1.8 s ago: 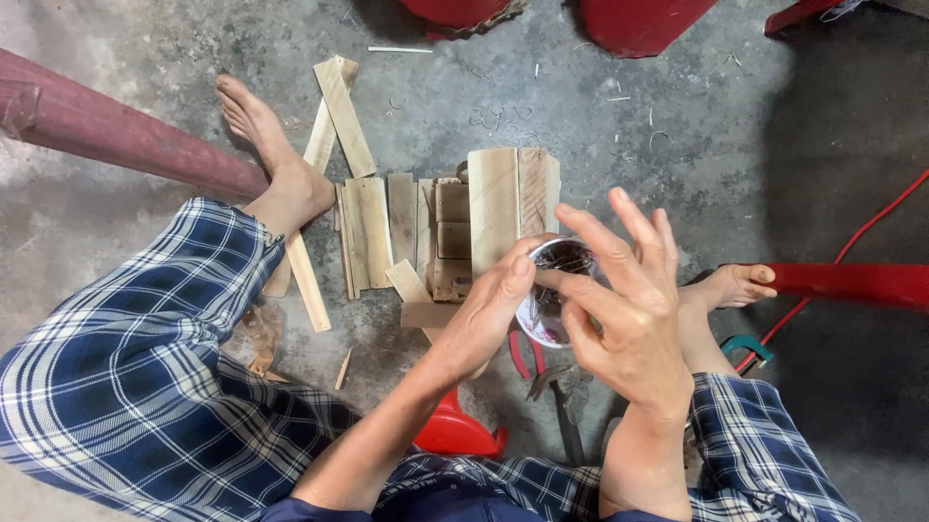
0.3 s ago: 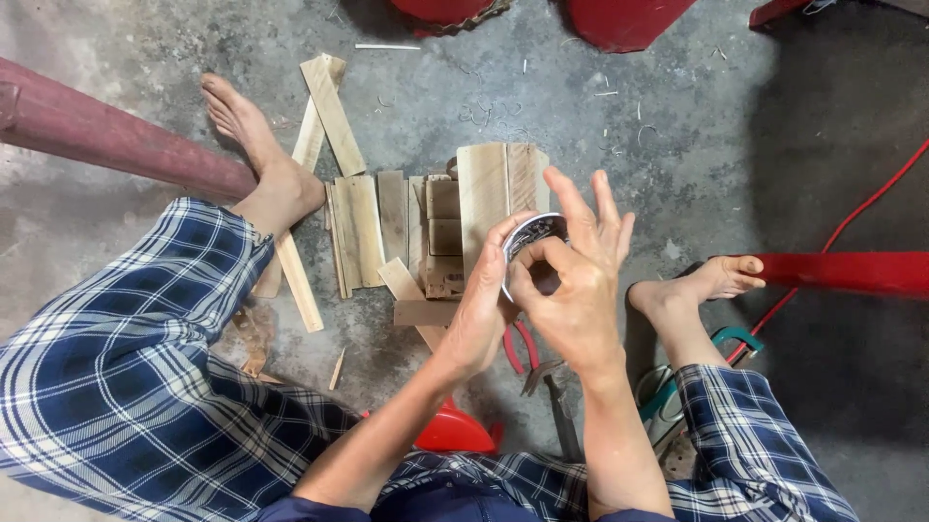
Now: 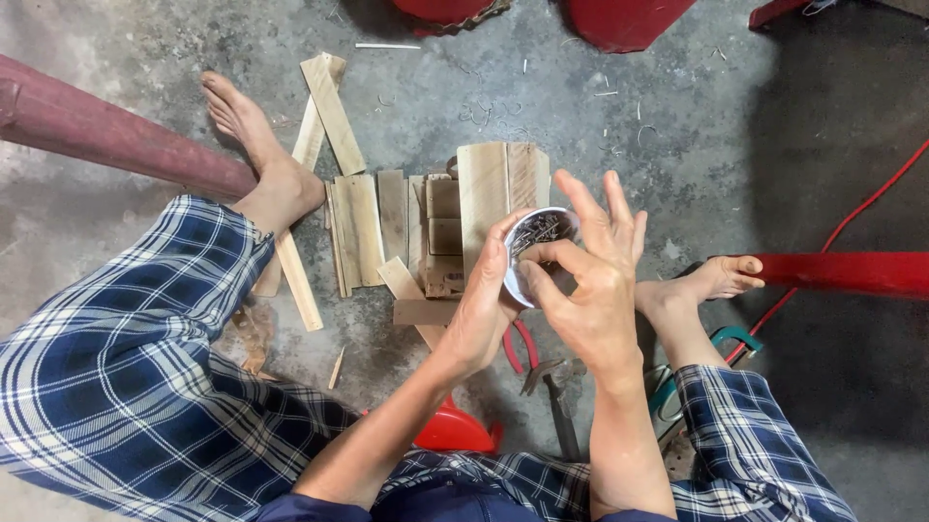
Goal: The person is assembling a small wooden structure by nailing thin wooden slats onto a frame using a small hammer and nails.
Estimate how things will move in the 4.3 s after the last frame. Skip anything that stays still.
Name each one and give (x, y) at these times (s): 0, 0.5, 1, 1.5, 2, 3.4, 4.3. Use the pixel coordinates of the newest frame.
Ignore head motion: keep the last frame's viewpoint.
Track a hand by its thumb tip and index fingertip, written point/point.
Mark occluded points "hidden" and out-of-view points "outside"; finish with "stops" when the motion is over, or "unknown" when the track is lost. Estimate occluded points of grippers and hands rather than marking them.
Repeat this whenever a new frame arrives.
small white cup of nails: (539, 252) (534, 248) (566, 256) (632, 232) (620, 247) (604, 262) (604, 262)
left hand: (496, 241)/(537, 210) (487, 240)/(528, 202) (517, 229)/(550, 203) (619, 275)/(607, 243) (551, 323)/(564, 314) (473, 295)/(468, 300) (462, 288)/(468, 291)
right hand: (520, 272)/(522, 267) (515, 288)/(506, 268) (582, 276)/(590, 267) (633, 235)/(636, 229) (626, 251)/(628, 254) (491, 282)/(491, 286) (486, 278)/(485, 278)

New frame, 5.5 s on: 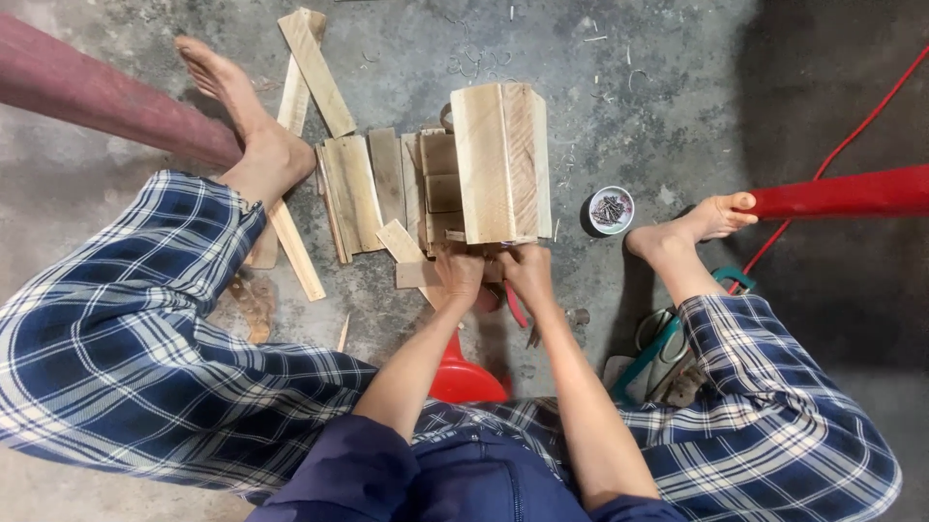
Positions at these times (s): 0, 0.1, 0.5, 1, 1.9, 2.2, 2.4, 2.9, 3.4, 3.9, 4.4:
red-handled pliers: (514, 300) (514, 300) (520, 281) (532, 284) (504, 268) stops
right hand: (500, 253)/(497, 250) (513, 261)/(517, 261) (516, 307)/(542, 285) (528, 312)/(553, 291) (497, 279)/(513, 258) (492, 276)/(510, 256) (490, 272)/(511, 249) (489, 267)/(513, 251) (493, 271)/(519, 251) (492, 275)/(516, 253) (486, 270)/(510, 250)

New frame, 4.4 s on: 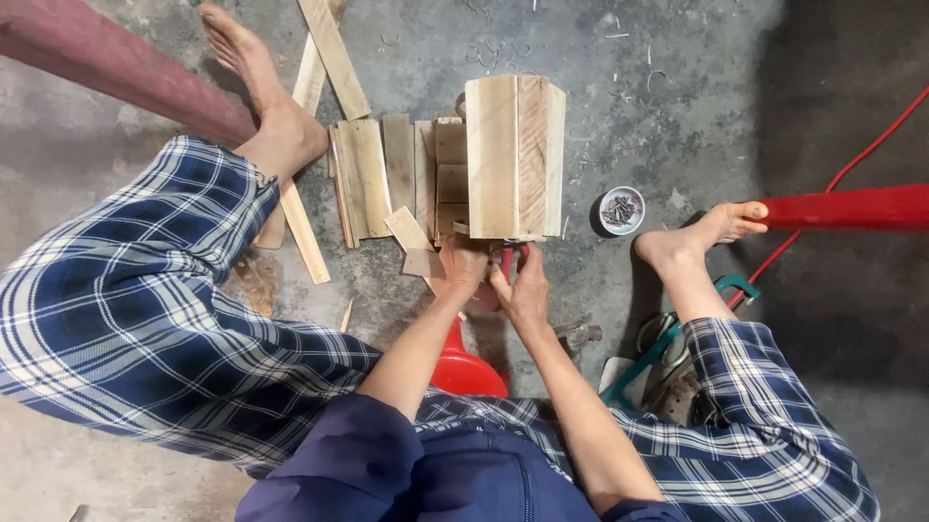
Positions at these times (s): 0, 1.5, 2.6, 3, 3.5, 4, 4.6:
left hand: (484, 238)/(477, 239) (477, 243)/(472, 252) (460, 235)/(462, 223) stops

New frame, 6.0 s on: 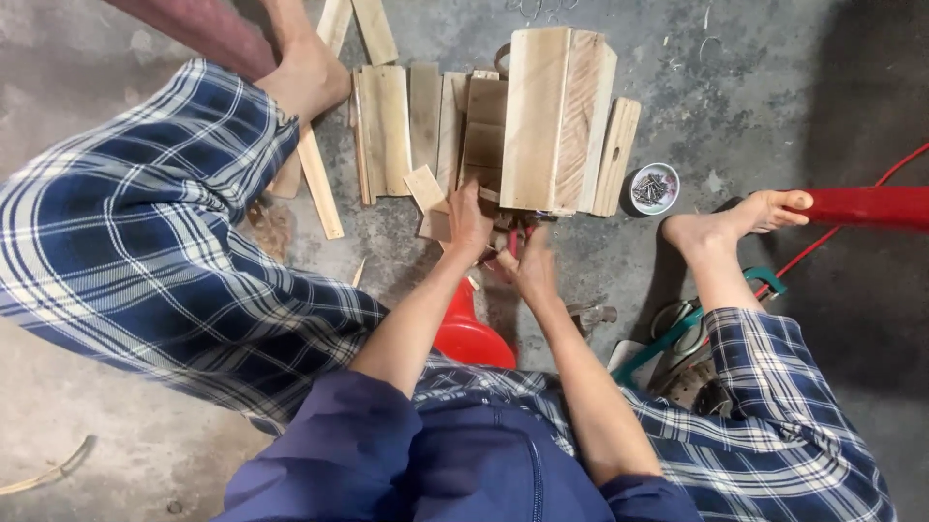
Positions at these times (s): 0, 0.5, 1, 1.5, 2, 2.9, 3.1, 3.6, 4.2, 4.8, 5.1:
small wooden structure with slatted roof: (543, 128) (543, 126) (552, 132) (555, 133) (562, 130) (546, 130) (542, 131) (528, 130) (518, 139) (524, 127) (524, 123)
red-handled pliers: (515, 241) (529, 265) (529, 267) (532, 267) (539, 267) (546, 270) (546, 270) (546, 270) (546, 270) (546, 270) (537, 258)
wooden slat with a dark knot hole: (617, 157) (617, 157) (617, 157) (617, 157) (617, 157) (617, 157) (612, 159) (612, 162) (601, 159) (600, 147) (602, 127)
left hand: (485, 209)/(480, 190) (491, 198)/(489, 191) (507, 193)/(499, 197) (515, 194)/(502, 173) (514, 195)/(506, 164) (502, 193)/(497, 164) (494, 194)/(492, 166) (468, 175)/(469, 177) (456, 180)/(457, 183) (474, 176)/(471, 175) (483, 177)/(482, 178)
right hand: (500, 246)/(522, 238) (529, 283)/(547, 268) (533, 289)/(546, 269) (536, 291)/(548, 267) (547, 262)/(559, 257) (566, 241)/(567, 234) (580, 230)/(593, 211) (585, 217)/(614, 206) (572, 213)/(579, 211) (568, 202)/(575, 195) (537, 268)/(559, 252)

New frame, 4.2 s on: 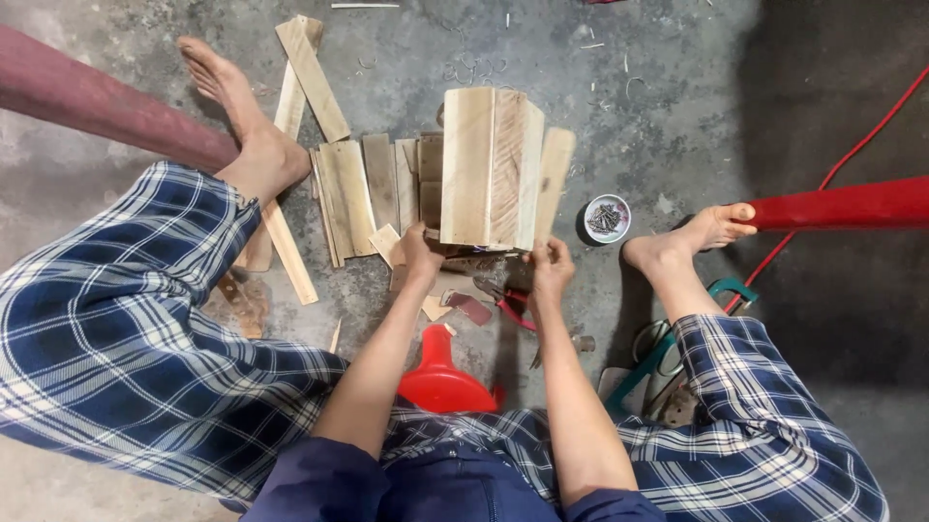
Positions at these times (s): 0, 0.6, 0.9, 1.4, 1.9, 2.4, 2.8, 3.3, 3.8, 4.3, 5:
small wooden structure with slatted roof: (482, 173) (489, 161) stops
red-handled pliers: (511, 303) (511, 303) (505, 285) (514, 297) (495, 271) (493, 270) (489, 270) (490, 270) (495, 266) (494, 259) (539, 289)
wooden slat with a dark knot hole: (552, 186) (546, 176) (542, 152) stops
left hand: (426, 217)/(428, 220) (445, 211)/(443, 211) (452, 211)/(453, 212) (459, 237)/(454, 217) (453, 244)/(441, 235) (473, 257)/(467, 269) (473, 256)/(473, 263) (470, 260)/(474, 260) (451, 250)/(440, 215) (454, 248)/(440, 211) (454, 236)/(439, 214)
right hand: (539, 238)/(545, 235) (533, 228)/(538, 220) (512, 294)/(532, 276) (527, 320)/(531, 302) (496, 285)/(513, 267) (487, 284)/(506, 267) (481, 277)/(502, 270) (483, 279)/(506, 269) (490, 279)/(510, 261) (498, 266)/(511, 255) (548, 305)/(554, 289)

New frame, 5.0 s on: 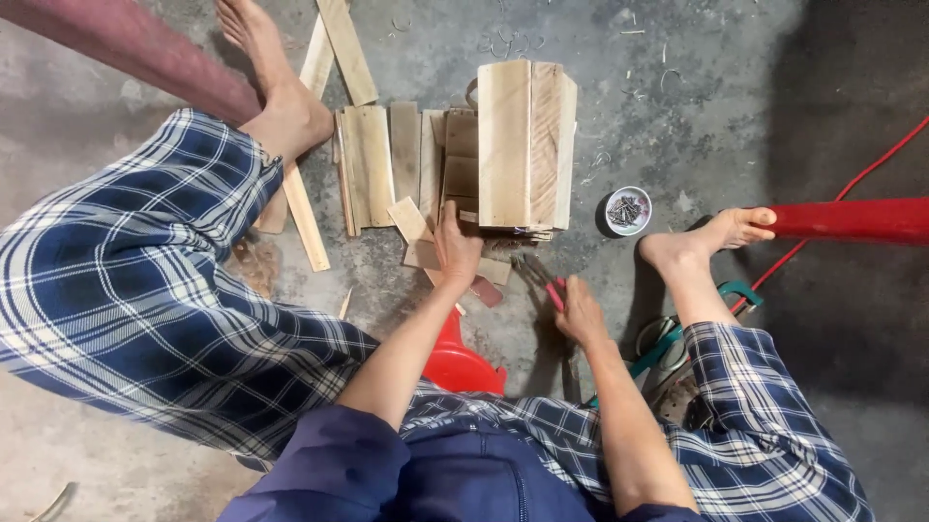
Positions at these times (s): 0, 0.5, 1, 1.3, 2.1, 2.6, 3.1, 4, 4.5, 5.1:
small wooden structure with slatted roof: (515, 152) (506, 155) (504, 165) (504, 165) (519, 173) (520, 191) (520, 195) (517, 173) (509, 172) (512, 154)
left hand: (471, 229)/(457, 205) (473, 220)/(466, 209) (447, 156)/(446, 132) (474, 124)/(474, 86) (450, 165)/(455, 141) (425, 211)/(438, 191) (480, 145)/(495, 124) (461, 147)/(454, 126) (448, 196)/(433, 150) (460, 215)/(448, 188)
right hand: (557, 303)/(564, 288) (576, 229)/(572, 229) (561, 209)/(560, 194) (536, 247)/(551, 214) (563, 208)/(572, 204) (602, 189)/(590, 194) (588, 191)/(586, 191) (598, 186)/(580, 192) (596, 146)/(574, 155) (575, 203)/(579, 189)

